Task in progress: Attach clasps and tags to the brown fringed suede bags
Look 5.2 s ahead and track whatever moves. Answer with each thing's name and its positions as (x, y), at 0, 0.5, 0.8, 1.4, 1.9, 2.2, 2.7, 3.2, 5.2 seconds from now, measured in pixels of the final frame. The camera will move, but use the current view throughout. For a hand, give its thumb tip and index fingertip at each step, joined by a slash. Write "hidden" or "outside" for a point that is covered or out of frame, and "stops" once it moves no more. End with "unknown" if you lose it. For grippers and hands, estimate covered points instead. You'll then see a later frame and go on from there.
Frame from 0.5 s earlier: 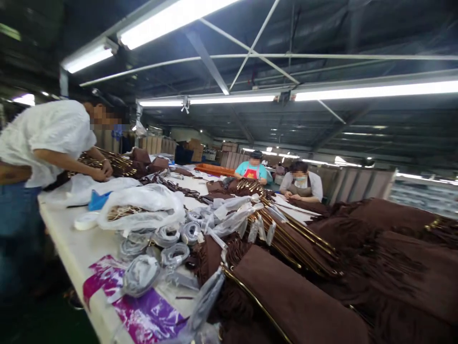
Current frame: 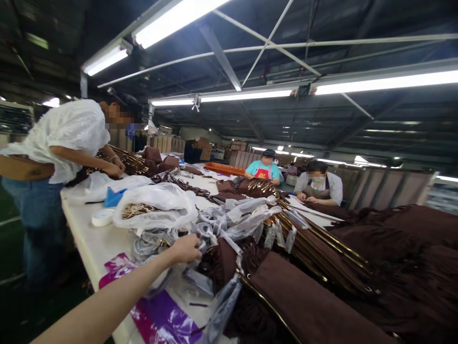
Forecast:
plastic-wrapped strap with gold clasps: (192, 251) (234, 258) (257, 307) outside outside outside outside outside outside
brown fringed suede bag: (308, 301) (308, 301) (308, 301) (308, 301) (308, 301) (308, 301) (308, 301) (310, 322) (314, 300)
left hand: (204, 257)/(197, 253) (233, 247)/(230, 248) (254, 288)/(249, 303) outside outside outside outside (295, 328)/(303, 323) unknown

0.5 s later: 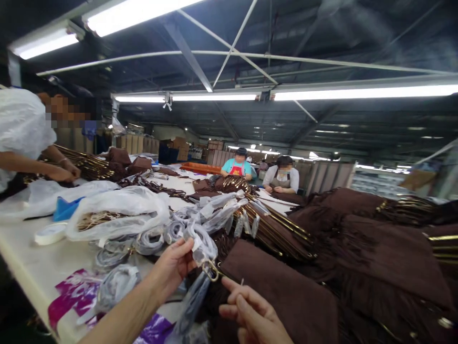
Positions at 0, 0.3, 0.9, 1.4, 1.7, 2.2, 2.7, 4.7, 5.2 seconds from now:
plastic-wrapped strap with gold clasps: (201, 250) (218, 288) outside (257, 343) outside outside outside outside outside
brown fringed suede bag: (279, 287) (279, 287) (279, 287) (279, 287) (279, 287) (279, 287) (271, 293) (271, 273) (272, 271)
left hand: (199, 240)/(197, 242) (216, 272)/(213, 287) (254, 337)/outside (259, 316)/(262, 337) (268, 334)/(273, 317) (276, 316)/outside (254, 300)/(260, 294) unknown
right hand: (233, 295)/(225, 305) (234, 300)/(234, 321) (269, 305)/(273, 327) (276, 327)/(270, 340) (272, 330)/(272, 342) (283, 342)/(280, 336) outside (325, 329)/(319, 337) (325, 323)/(315, 321)

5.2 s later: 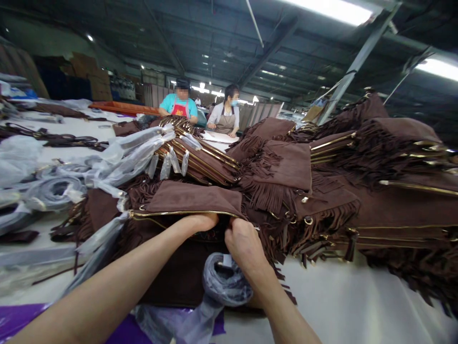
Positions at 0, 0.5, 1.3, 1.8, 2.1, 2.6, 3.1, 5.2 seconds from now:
plastic-wrapped strap with gold clasps: (226, 280) (226, 280) (226, 280) (226, 280) (226, 280) (226, 280) (226, 280) outside
brown fringed suede bag: (192, 205) (189, 202) (173, 213) (173, 213) (173, 213) (173, 213) (173, 213) (154, 251)
brown paper hang tag with string: hidden hidden (256, 287) (259, 301) (258, 299) hidden hidden (260, 307)
right hand: (233, 229)/(227, 230) (236, 232)/(222, 220) (240, 203)/(233, 201) (227, 227)/(224, 224) (238, 240)/(234, 234) (236, 246)/(232, 247) (235, 249)/(229, 254) (90, 298)/(111, 278)

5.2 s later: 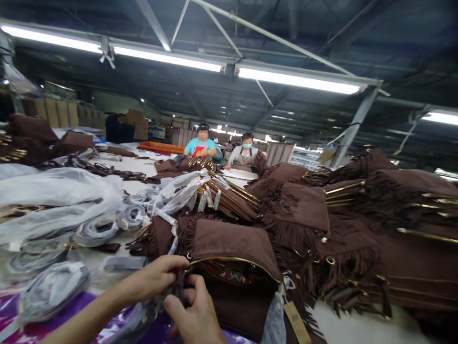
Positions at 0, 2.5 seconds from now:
plastic-wrapped strap with gold clasps: (154, 306) (165, 251)
brown fringed suede bag: (233, 253) (203, 230)
left hand: (175, 286)/(185, 286) (174, 219)/(179, 224)
right hand: (170, 294)/(178, 284) (215, 253)/(204, 244)

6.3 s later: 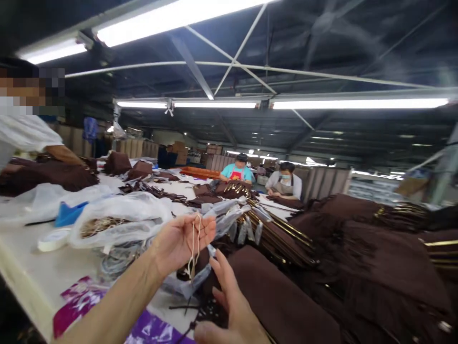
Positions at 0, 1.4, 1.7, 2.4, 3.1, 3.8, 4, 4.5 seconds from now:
brown paper hang tag with string: (193, 258) hidden outside outside hidden hidden hidden hidden
plastic-wrapped strap with gold clasps: (188, 285) hidden outside outside outside outside outside outside

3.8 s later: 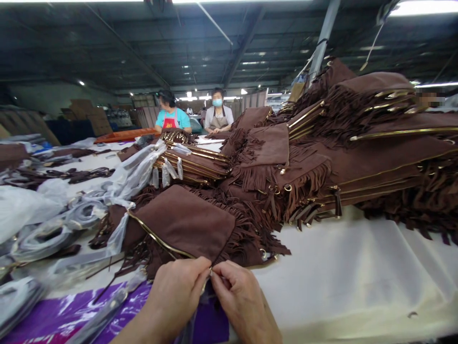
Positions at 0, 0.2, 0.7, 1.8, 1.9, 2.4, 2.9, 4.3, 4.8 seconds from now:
plastic-wrapped strap with gold clasps: (200, 298) (195, 319) (197, 307) (207, 287) (208, 286) (212, 286) stops
left hand: (205, 269)/(208, 282) (203, 271)/(204, 284) (199, 260)/(197, 275) (209, 253)/(205, 270) (208, 252)/(204, 266) (200, 248)/(196, 254) (214, 268)/(211, 272) (26, 258)/(52, 253) (11, 266)/(29, 254)
right hand: (215, 275)/(215, 293) (214, 276)/(213, 292) (216, 286)/(209, 279) (213, 243)/(216, 260) (214, 243)/(217, 259) (236, 275)/(221, 261) (230, 256)/(225, 260) unknown

